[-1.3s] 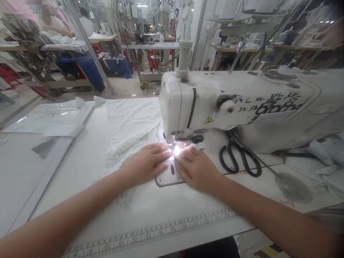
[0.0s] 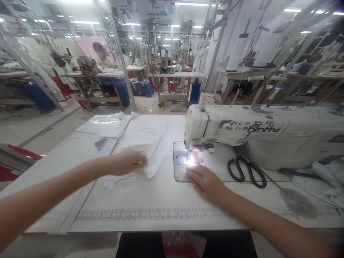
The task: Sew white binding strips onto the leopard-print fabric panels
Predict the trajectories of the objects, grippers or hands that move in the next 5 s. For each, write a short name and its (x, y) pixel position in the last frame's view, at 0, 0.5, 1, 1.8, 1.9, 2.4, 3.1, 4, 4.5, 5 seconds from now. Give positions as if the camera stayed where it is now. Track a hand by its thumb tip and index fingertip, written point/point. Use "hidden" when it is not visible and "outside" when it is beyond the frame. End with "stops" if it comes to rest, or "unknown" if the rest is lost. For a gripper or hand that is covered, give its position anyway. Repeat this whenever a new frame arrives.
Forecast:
white leopard-print fabric panel with binding: (141, 149) (131, 168) (122, 159) (138, 150) (138, 151) (140, 151) (138, 153) (127, 150) (117, 156) (108, 182)
black scissors: (245, 166) (245, 166) (245, 166) (245, 166) (245, 166) (245, 166) (245, 166) (246, 168) (231, 196) (201, 214)
right hand: (193, 177)/(185, 174) (141, 225)/(147, 187) (193, 189)/(188, 172) (196, 181)/(190, 165) (196, 181)/(190, 165) (195, 180)/(190, 162) (199, 187)/(191, 168) (248, 179)/(253, 174) (232, 211)/(240, 205) (203, 242)/(212, 229)

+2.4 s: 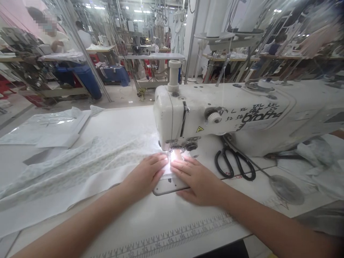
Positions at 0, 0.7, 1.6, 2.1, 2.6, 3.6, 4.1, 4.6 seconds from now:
white leopard-print fabric panel with binding: (89, 171) (83, 177) (68, 172) (30, 196) outside outside outside outside
black scissors: (233, 156) (233, 156) (233, 161) (221, 205) (185, 255) outside (226, 207) (244, 180)
left hand: (162, 170)/(170, 163) (162, 178)/(173, 171) (164, 148)/(167, 151) (157, 163)/(151, 169) outside outside outside outside/(154, 248)
right hand: (178, 193)/(169, 168) (182, 202)/(171, 177) (236, 175)/(241, 168) (225, 227)/(232, 216) outside outside (229, 227)/(245, 227) outside

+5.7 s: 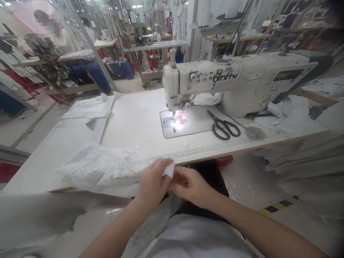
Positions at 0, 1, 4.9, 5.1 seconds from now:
white leopard-print fabric panel with binding: (110, 168) (148, 216) hidden hidden
left hand: (164, 173)/(171, 164) (142, 193)/(141, 188) unknown
right hand: (172, 183)/(171, 181) (164, 190)/(165, 188) unknown

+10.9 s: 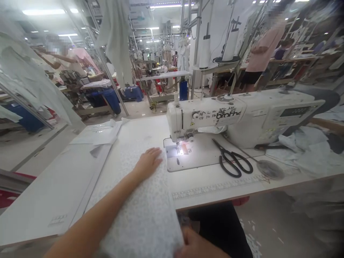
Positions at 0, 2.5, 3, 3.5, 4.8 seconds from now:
white leopard-print fabric panel: (137, 197) (148, 170) stops
white binding strip: hidden hidden hidden (230, 231) (223, 249)

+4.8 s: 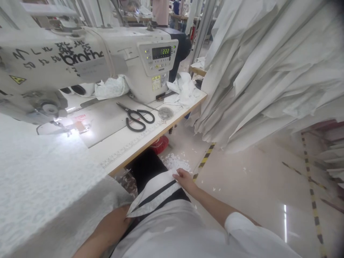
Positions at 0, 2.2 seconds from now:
white binding strip: (155, 192) (72, 253)
right hand: (172, 174)/(173, 176) (98, 245)/(96, 248)

